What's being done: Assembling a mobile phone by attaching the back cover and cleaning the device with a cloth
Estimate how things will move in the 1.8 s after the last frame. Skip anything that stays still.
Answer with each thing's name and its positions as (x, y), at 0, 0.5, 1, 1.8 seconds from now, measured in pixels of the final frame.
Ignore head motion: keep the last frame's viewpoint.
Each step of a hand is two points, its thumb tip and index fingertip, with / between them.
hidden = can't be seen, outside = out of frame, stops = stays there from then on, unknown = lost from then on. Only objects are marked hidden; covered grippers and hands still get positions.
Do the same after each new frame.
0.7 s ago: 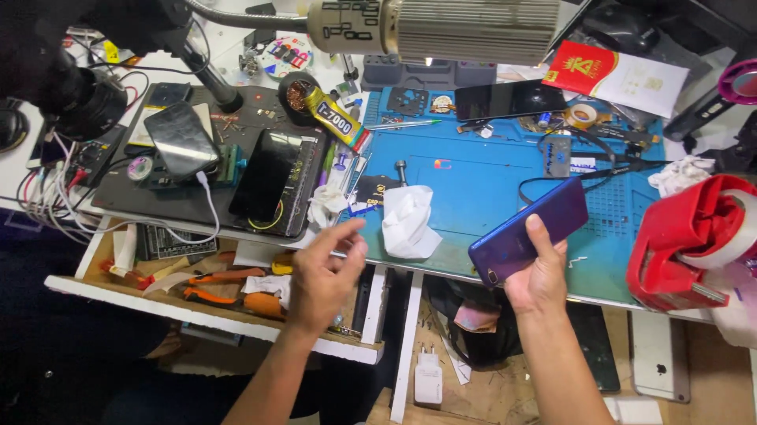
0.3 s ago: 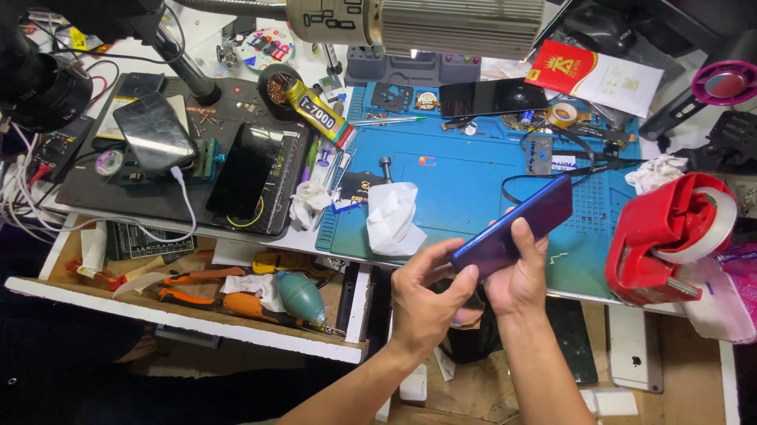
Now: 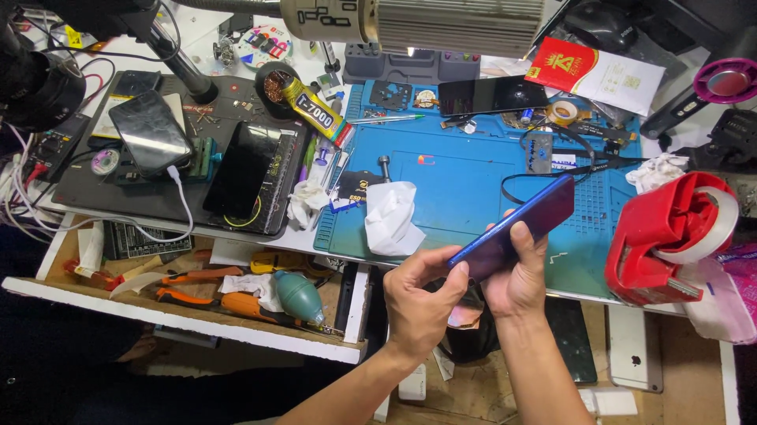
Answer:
left hand: (463, 265)/(462, 251) (459, 265)/(455, 252) (463, 273)/(442, 222) (234, 158)/(227, 126)
right hand: (518, 228)/(523, 216) (509, 228)/(519, 209) (508, 219)/(526, 196) (519, 214)/(539, 195)

